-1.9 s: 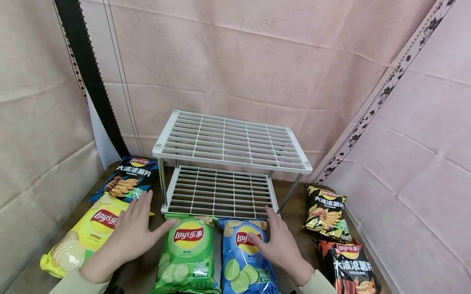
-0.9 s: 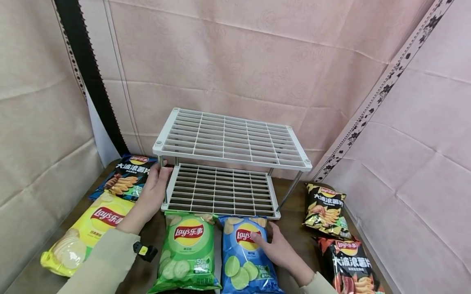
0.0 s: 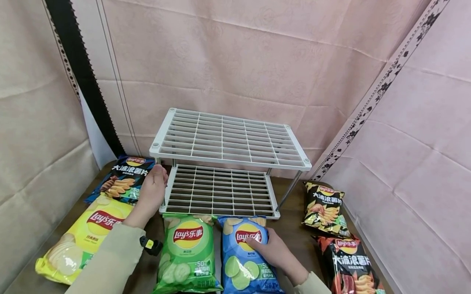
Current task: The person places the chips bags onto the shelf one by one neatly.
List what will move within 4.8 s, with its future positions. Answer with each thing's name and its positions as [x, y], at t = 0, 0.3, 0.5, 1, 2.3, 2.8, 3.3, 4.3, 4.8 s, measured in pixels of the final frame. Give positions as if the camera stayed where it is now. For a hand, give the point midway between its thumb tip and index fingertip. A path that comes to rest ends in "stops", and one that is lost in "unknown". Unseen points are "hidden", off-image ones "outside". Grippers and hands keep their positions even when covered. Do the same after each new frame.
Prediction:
blue lime Lay's chips bag: [246, 254] [245, 254] [246, 253] [246, 255] [249, 232] [242, 201] [237, 191] [225, 190] [210, 188]
right hand: [255, 233] [254, 235] [254, 235] [253, 235] [257, 207] [252, 185] [248, 175] [236, 182] [222, 180]

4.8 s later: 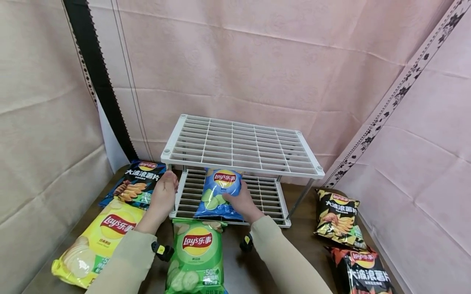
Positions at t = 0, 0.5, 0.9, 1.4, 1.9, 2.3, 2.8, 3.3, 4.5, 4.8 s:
blue lime Lay's chips bag: [220, 194] [204, 194] stops
right hand: [232, 186] [215, 185] [215, 185] [224, 189] [229, 203] [228, 217] [221, 231] [213, 235] [211, 239] [209, 239]

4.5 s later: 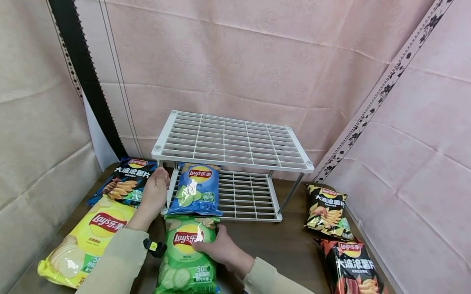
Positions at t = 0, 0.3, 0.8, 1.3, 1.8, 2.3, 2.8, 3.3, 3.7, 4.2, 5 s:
green cucumber Lay's chips bag: [188, 256] [187, 257] [197, 257] [206, 256] [205, 258] [211, 260] [225, 259] [242, 240] [242, 205] [237, 191] [229, 193]
right hand: [204, 235] [202, 235] [209, 236] [217, 238] [209, 247] [218, 245] [232, 244] [250, 221] [253, 193] [246, 178] [237, 182]

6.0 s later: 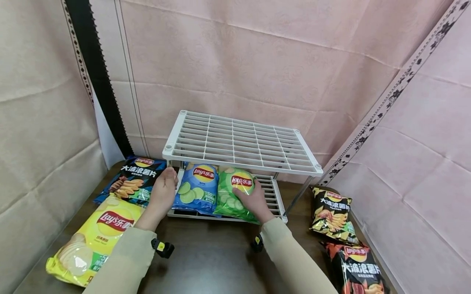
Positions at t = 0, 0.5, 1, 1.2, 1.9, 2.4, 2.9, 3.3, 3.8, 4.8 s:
red and black Lay's chips bag: [359, 273] [359, 273] [359, 273] [359, 273] [359, 273] [359, 273] [359, 273] [353, 274] [338, 273] [319, 269]
right hand: [243, 184] [244, 188] [254, 195] [263, 206] [298, 225] [337, 233] [357, 247] [350, 253] [337, 254] [322, 244]

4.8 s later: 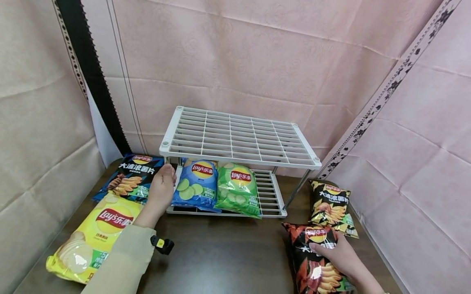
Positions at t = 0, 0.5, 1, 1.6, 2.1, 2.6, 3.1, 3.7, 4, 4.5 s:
red and black Lay's chips bag: [319, 261] [306, 251] [278, 234] [266, 197] [266, 185] [264, 187] [263, 188] [262, 188] [265, 189] [265, 190]
right hand: [322, 237] [311, 226] [283, 208] [274, 171] [270, 169] [267, 161] [268, 163] [260, 172] [264, 177] unknown

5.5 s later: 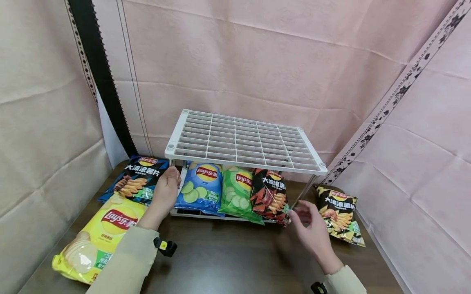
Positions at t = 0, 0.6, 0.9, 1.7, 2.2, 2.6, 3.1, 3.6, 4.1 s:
right hand: [293, 207] [343, 206] [347, 209] [345, 215] [340, 217] [339, 214] [340, 215] stops

